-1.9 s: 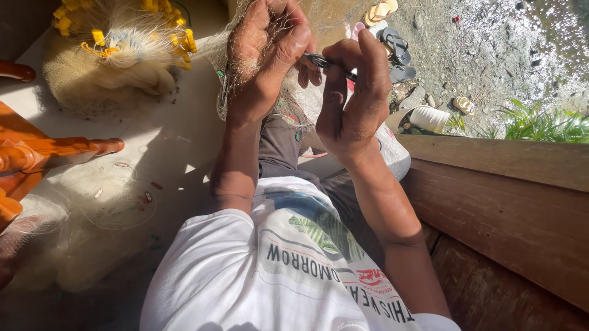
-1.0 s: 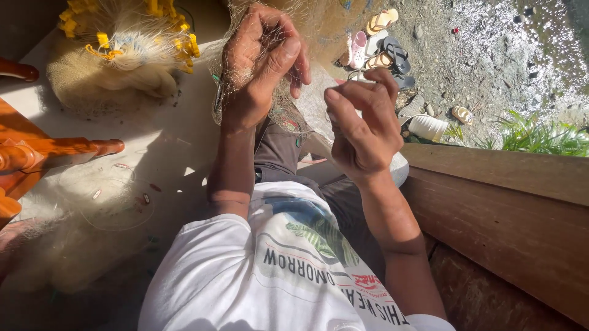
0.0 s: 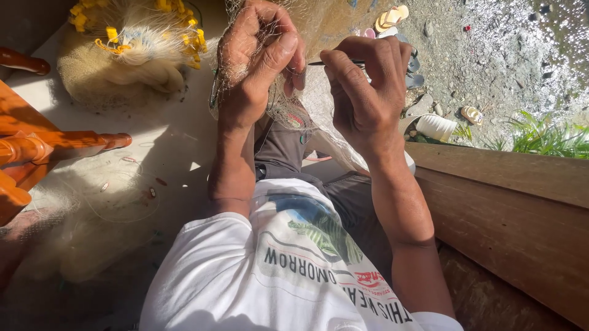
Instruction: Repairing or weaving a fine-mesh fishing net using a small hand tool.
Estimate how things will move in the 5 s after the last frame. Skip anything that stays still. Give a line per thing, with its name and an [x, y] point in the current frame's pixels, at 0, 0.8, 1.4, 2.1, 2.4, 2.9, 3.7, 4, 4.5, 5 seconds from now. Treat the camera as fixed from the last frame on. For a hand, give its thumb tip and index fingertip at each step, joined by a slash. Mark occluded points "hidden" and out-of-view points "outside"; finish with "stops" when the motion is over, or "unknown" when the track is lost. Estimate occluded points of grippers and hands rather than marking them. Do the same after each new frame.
dark netting needle: [342, 63] [342, 62] [342, 64] [327, 63] [314, 66] [300, 96] [354, 104] [357, 118] [384, 119] [391, 129]
left hand: [292, 42]/[291, 34] [291, 43]/[293, 31] [295, 40]/[297, 30] [301, 37]/[303, 33] [309, 36]/[314, 29] [300, 40]/[302, 28] [297, 70]/[291, 34] [302, 67]/[301, 36] [307, 60]/[304, 35] [307, 66]/[304, 45]
right hand: [325, 63]/[319, 54] [329, 59]/[324, 54] [325, 62]/[324, 58] [320, 60]/[329, 59] [312, 71]/[322, 51] [281, 122]/[284, 127] [334, 101]/[333, 96] [341, 116]/[337, 110] [360, 122]/[357, 108] [370, 138]/[364, 118]

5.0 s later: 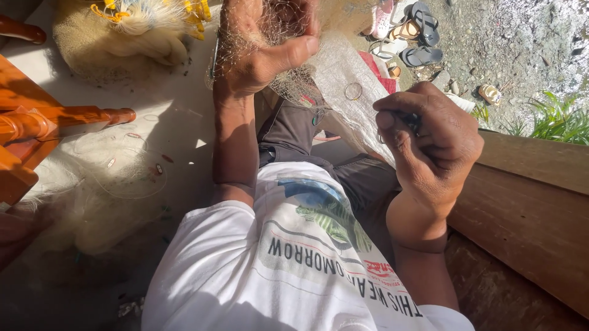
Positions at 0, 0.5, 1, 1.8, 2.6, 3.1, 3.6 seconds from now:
fine-mesh fishing net: [270, 32] [277, 36] [274, 37] [270, 39] [239, 27] [231, 25] [254, 29]
dark netting needle: [410, 120] [371, 147] [423, 144] [447, 121] [414, 70] [390, 35] [416, 42]
left hand: [316, 44]/[313, 19] [318, 49]/[316, 27] [315, 50]/[314, 27] [317, 52]/[310, 20] [286, 32]/[280, 1] [277, 22]/outside [297, 30]/outside
right hand: [385, 129]/[379, 106] [343, 146]/[339, 138] [396, 143]/[391, 134] [426, 117]/[423, 115] [389, 78]/[390, 58] [346, 33]/[356, 35] [374, 36]/[382, 33]

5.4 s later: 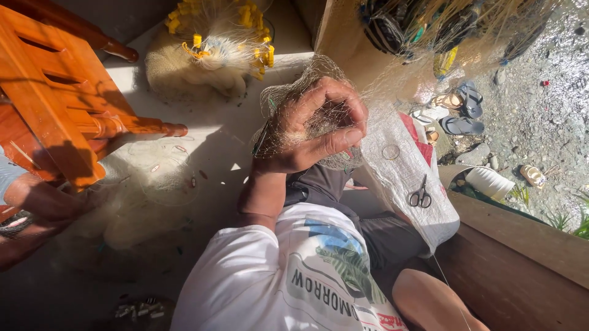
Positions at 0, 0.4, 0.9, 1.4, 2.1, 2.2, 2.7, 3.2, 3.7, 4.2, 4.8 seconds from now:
fine-mesh fishing net: [318, 118] [331, 108] [335, 112] [339, 113] [329, 116] [324, 116] [325, 118] [340, 119] [341, 120] [334, 120] [332, 119]
dark netting needle: hidden hidden [388, 212] [367, 133] [350, 144] [348, 145] [350, 151] [364, 151] [363, 156] [358, 156] [357, 157]
small black scissors: [421, 194] [421, 194] [421, 194] [421, 194] [421, 194] [421, 194] [415, 192] [434, 206] [404, 190] [398, 167] [398, 166]
left hand: [356, 135]/[357, 120] [364, 131]/[367, 114] [348, 100]/[333, 108] [365, 133]/[362, 114] [349, 126]/[350, 113] [348, 124]/[347, 113] [353, 124]/[351, 113] [368, 129]/[366, 117] [366, 135]/[365, 119] [359, 131]/[356, 118] [359, 135]/[357, 123]

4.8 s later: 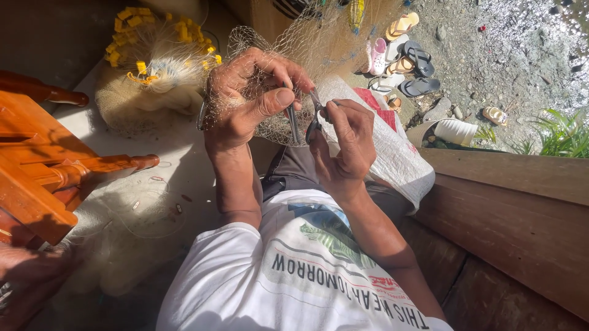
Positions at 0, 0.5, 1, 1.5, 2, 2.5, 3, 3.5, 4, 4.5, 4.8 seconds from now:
fine-mesh fishing net: [258, 90] [257, 89] [256, 90] [251, 87] [253, 87] [269, 85] [269, 84] [275, 94] [279, 92] [259, 69] [260, 81]
dark netting needle: [293, 120] [292, 119] [291, 120] [286, 119] [287, 115] [301, 115] [310, 110] [358, 139] [371, 88] [398, 13] [381, 76]
small black scissors: [318, 111] [316, 111] [313, 113] [370, 141] [384, 158] [384, 158] [380, 162] stops
left hand: [287, 98]/[282, 88] [288, 100]/[284, 88] [288, 102]/[281, 89] [276, 94]/[272, 82] [275, 86]/[272, 75] [292, 90]/[285, 77] [302, 90]/[295, 78] [277, 71]/[278, 59] [268, 71]/[303, 63] [266, 64]/[265, 58] [276, 79]/[279, 78]
right hand: [312, 130]/[326, 105] [308, 135]/[323, 105] [305, 137]/[318, 106] [355, 150]/[379, 125] [385, 165]/[390, 153] [378, 156]/[384, 149] [296, 115]/[311, 94] [349, 146]/[353, 129] [337, 87]/[350, 55] [343, 27]/outside [341, 62]/[343, 24]

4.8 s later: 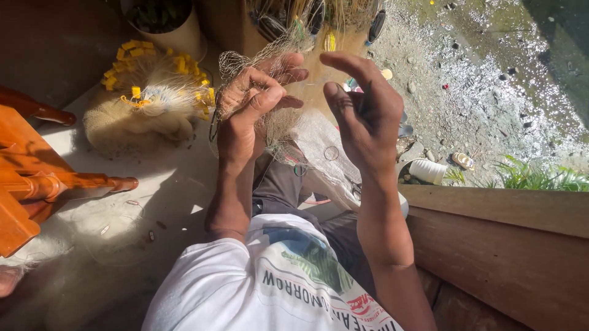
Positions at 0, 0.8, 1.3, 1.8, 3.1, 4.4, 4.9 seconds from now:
fine-mesh fishing net: [262, 95] [261, 109] [254, 107] [266, 104] [265, 108] [262, 100] [260, 103]
dark netting needle: [361, 99] [394, 112] [395, 116] [426, 113] [388, 48] [362, 85] [326, 115]
left hand: [276, 95]/[279, 94] [294, 104]/[292, 104] [283, 92]/[286, 83] [298, 88]/[303, 86] [306, 109]/[307, 103] [290, 99]/[298, 94] [289, 96]/[299, 94]
right hand: [330, 86]/[333, 58] [357, 103]/[368, 83] [386, 104]/[376, 87] [451, 89]/[426, 77] [417, 27]/[410, 18] [348, 93]/[343, 78] [294, 106]/[296, 108]

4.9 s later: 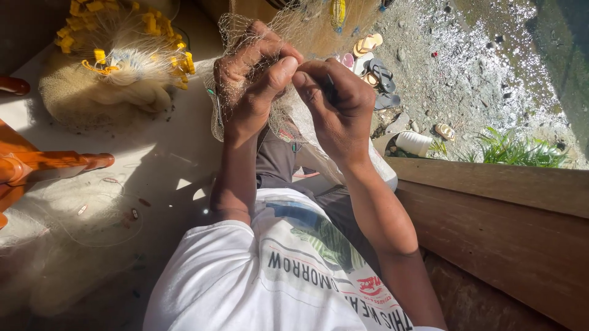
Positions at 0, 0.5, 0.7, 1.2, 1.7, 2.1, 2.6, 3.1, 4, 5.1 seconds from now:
dark netting needle: [331, 90] [341, 102] [363, 100] [344, 94] [337, 97] [371, 116] [384, 125] [379, 106] [321, 76] [264, 167]
left hand: [290, 66]/[300, 64] [312, 78]/[311, 71] [312, 76]/[312, 70] [309, 73]/[310, 69] [297, 74]/[301, 69] [298, 73]/[300, 67] [300, 72]/[300, 66] [298, 75]/[298, 70] [299, 76]/[295, 74] [303, 83]/[304, 80]
right hand: [295, 79]/[296, 81] [312, 81]/[315, 85] [323, 81]/[327, 88] [311, 78]/[315, 87] [306, 84]/[315, 92] [335, 99]/[340, 108] [350, 109]/[351, 112] [365, 107]/[364, 66] [320, 75]/[332, 50] [239, 191]/[239, 207]

